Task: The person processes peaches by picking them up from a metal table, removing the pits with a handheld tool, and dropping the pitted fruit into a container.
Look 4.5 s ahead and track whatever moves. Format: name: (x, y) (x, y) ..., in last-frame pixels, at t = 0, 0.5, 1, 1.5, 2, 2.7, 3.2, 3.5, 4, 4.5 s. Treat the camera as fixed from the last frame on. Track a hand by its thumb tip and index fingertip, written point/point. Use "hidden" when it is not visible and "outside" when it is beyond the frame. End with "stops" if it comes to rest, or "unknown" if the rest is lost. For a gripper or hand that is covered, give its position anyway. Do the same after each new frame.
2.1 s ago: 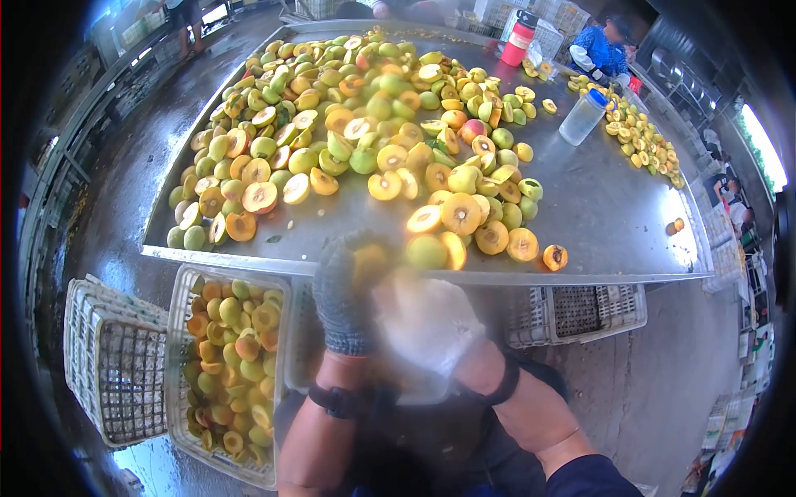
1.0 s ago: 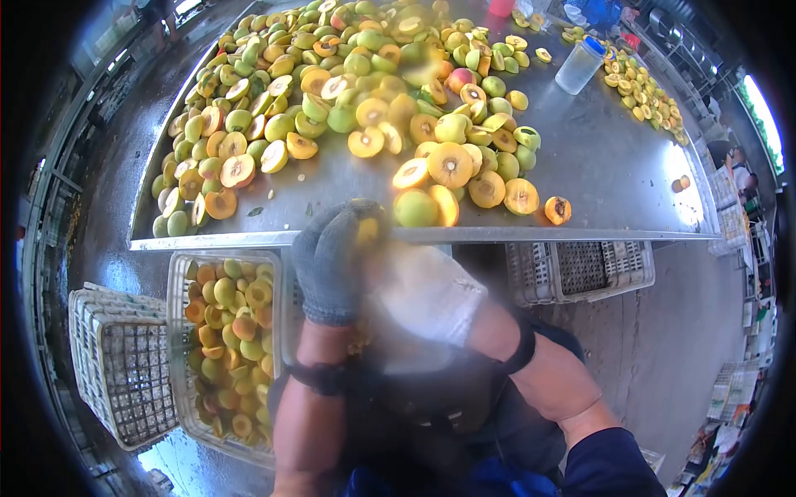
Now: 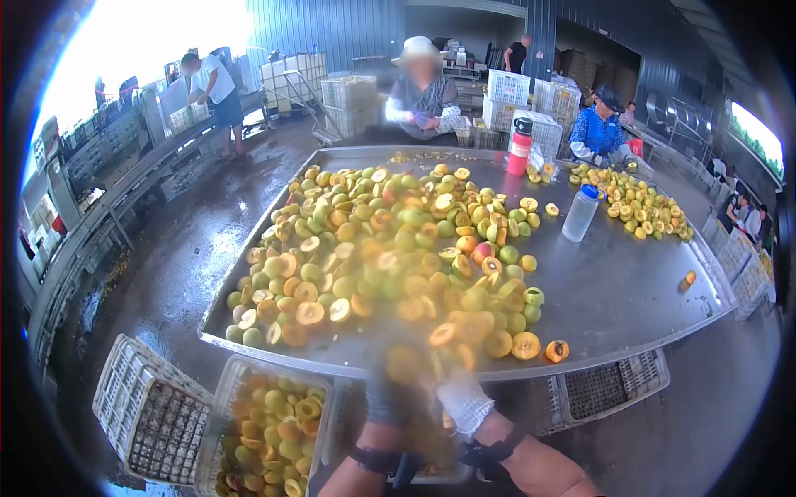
yellow peach half: (402, 363) (415, 361) (430, 360) (405, 360) (430, 362) (318, 358) (328, 329) (341, 335) (355, 342) (354, 315)
small pitting tool: hidden hidden hidden (471, 370) (455, 373) (567, 293) (517, 236) (534, 225) (480, 204) (448, 230)
left hand: (400, 355)/(399, 338) (429, 361)/(437, 351) (418, 351)/(431, 344) (403, 356)/(405, 340) (424, 351)/(425, 329) (285, 341)/(305, 333) (333, 325)/(323, 308) (356, 338)/(341, 317) (369, 344)/(355, 323) (368, 322)/(357, 299)
right hand: (415, 377)/(427, 382) (443, 368)/(454, 353) (437, 365)/(444, 352) (449, 383)/(453, 378) (447, 369)/(445, 365) (559, 303)/(552, 299) (513, 241)/(514, 244) (532, 225)/(533, 231) (475, 199)/(476, 207) (450, 238)/(448, 216)

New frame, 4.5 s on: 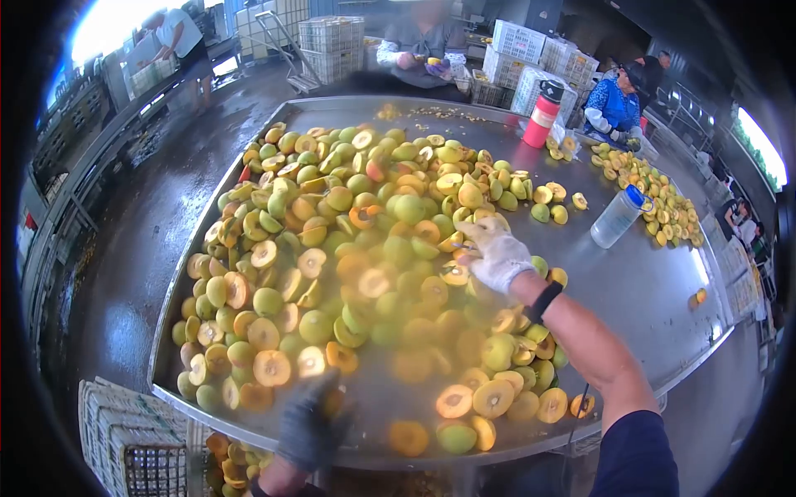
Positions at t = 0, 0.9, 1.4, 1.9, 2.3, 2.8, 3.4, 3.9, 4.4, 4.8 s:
yellow peach half: (332, 400) (372, 198) (337, 271) (282, 408) outside (376, 479) (380, 481) (393, 473) (403, 475) (399, 476)
small pitting tool: (466, 246) hidden hidden (566, 330) outside (454, 496) (452, 489) outside hidden hidden
heap of green and yellow peach halves: (377, 292) (390, 306) (389, 365) (378, 384) stops
left hand: (353, 409)/(335, 375) (368, 211)/(374, 187) (358, 310)/(382, 291) (295, 386)/(291, 358) outside/(368, 481) (392, 473)/(368, 452) (371, 487)/(380, 445) (411, 474)/(390, 442) (419, 473)/(403, 452) (417, 475)/(398, 454)
right hand: (468, 259)/(467, 223) (430, 203)/(430, 191) (409, 317)/(405, 307) (553, 338)/(544, 323) outside (402, 493)/(394, 480) (440, 476)/(431, 464) outside/(426, 495) outside/(425, 495) outside/(418, 494)

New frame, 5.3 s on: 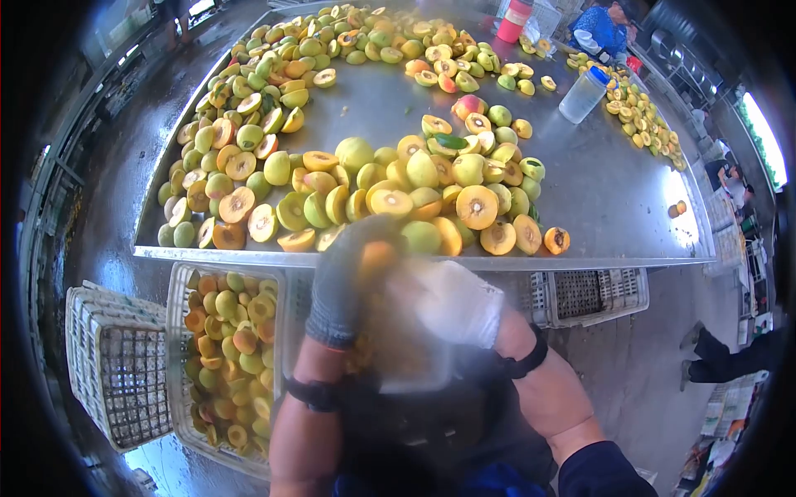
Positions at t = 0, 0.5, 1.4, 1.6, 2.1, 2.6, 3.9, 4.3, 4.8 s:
yellow peach half: (376, 258) (387, 272) (384, 264) (383, 264) (401, 259) (418, 258) hidden hidden (401, 245)
left hand: (387, 253)/(387, 242) (389, 271)/(393, 258) (376, 238)/(388, 238) (385, 241)/(390, 241) (397, 240)/(406, 231) (427, 249)/(424, 229) (425, 264)/(422, 245) (423, 240)/(424, 243) (365, 217)/(382, 221)
right hand: (394, 289)/(400, 291) (386, 311)/(401, 306) (388, 307)/(403, 300) (382, 309)/(393, 306) (411, 291)/(407, 305) (408, 283)/(408, 276) (407, 308)/(403, 302) (405, 301)/(407, 287) (399, 305)/(395, 277)

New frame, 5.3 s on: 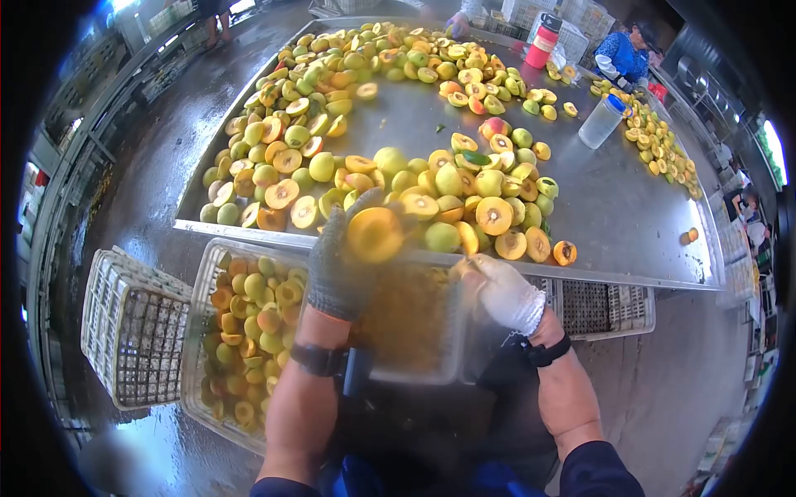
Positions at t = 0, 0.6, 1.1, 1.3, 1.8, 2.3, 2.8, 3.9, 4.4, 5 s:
large yellow peach half: (494, 215) (494, 215) (494, 215) (479, 212) (466, 222) (410, 252) (369, 240) (360, 257) (370, 254) (375, 238)
small pitting tool: (463, 270) hidden hidden hidden (502, 214) (490, 176) (479, 145) hidden hidden (441, 65)
left hand: (336, 209)/(377, 194) (258, 286)/(256, 260) (324, 252)/(321, 236) (355, 248)/(352, 233) (369, 225)/(400, 217) (373, 222)/(411, 217) (335, 228)/(365, 207) (306, 230)/(352, 214) (353, 231)/(372, 217) (336, 204)/(377, 190)
right hand: (463, 269)/(455, 276) (467, 254)/(460, 267) (499, 216)/(509, 188) (484, 218)/(493, 194) (474, 223)/(474, 218) (436, 250)/(433, 234) (470, 147)/(463, 153) (448, 203)/(433, 202) (447, 183)/(437, 181) (442, 68)/(430, 72)

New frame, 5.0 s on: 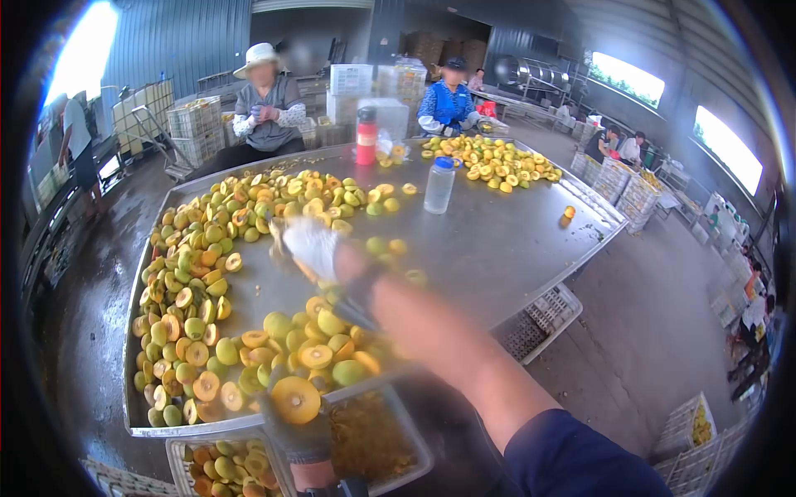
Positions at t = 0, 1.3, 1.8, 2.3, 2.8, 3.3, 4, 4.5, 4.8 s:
large yellow peach half: (296, 400) (286, 405) (282, 407) (292, 409) (291, 415) (308, 418) (311, 413) (313, 410) (316, 406)
small pitting tool: (279, 239) (319, 401) (316, 393) hidden hidden hidden (354, 408) hidden hidden
left hand: (254, 391)/(277, 365) (289, 392)/(269, 371) (250, 402)/(267, 378) (285, 399)/(283, 380) (283, 399)/(290, 390) (315, 413)/(314, 401) (308, 385)/(304, 369) (314, 400)/(315, 390) (319, 405)/(311, 391)
right hand: (281, 241)/(273, 249) (320, 411)/(314, 397) (317, 406)/(310, 395) (313, 418)/(315, 408) (308, 430)/(318, 419) (325, 438)/(326, 424) (343, 405)/(334, 400) (328, 433)/(332, 424) (327, 426)/(334, 421)

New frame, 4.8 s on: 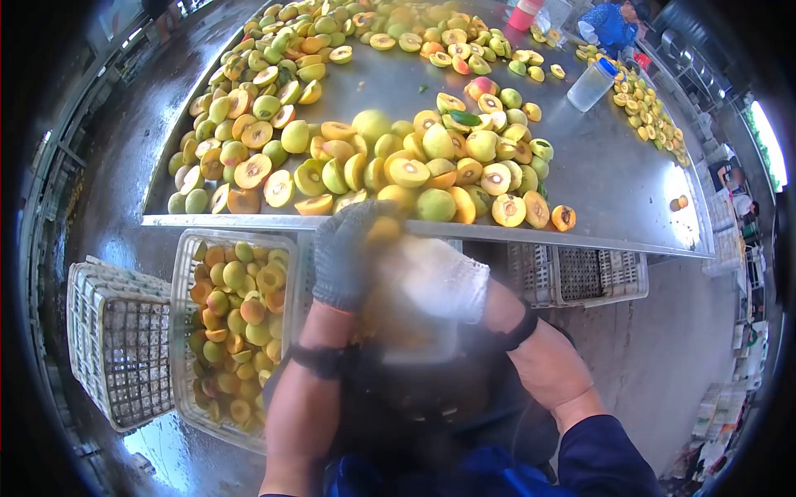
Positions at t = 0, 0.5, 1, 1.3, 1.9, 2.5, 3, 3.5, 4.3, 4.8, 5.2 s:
large yellow peach half: (383, 231) (393, 234) (389, 231) (400, 221) (371, 223) (344, 216) (368, 200) (382, 210) (409, 210) (431, 200) (402, 218)
small pitting tool: hidden hidden hidden hidden hidden (412, 229) (401, 225) (420, 234) hidden hidden (446, 205)
left hand: (387, 232)/(386, 210) (397, 239)/(402, 216) (399, 224)/(392, 210) (401, 217)/(398, 187) (368, 203)/(369, 193) (327, 197)/(340, 180) (317, 188)/(351, 167) (374, 213)/(369, 167) (393, 192)/(385, 166) (437, 221)/(421, 179) (410, 203)/(404, 172)
right hand: (383, 264)/(392, 262) (388, 268)/(387, 266) (396, 251)/(392, 272) (403, 255)/(414, 252) (378, 248)/(376, 262) (379, 260)/(388, 219) (381, 249)/(365, 224) (385, 262)/(406, 229) (463, 252)/(464, 242) (457, 216)/(464, 192) (417, 215)/(429, 187)

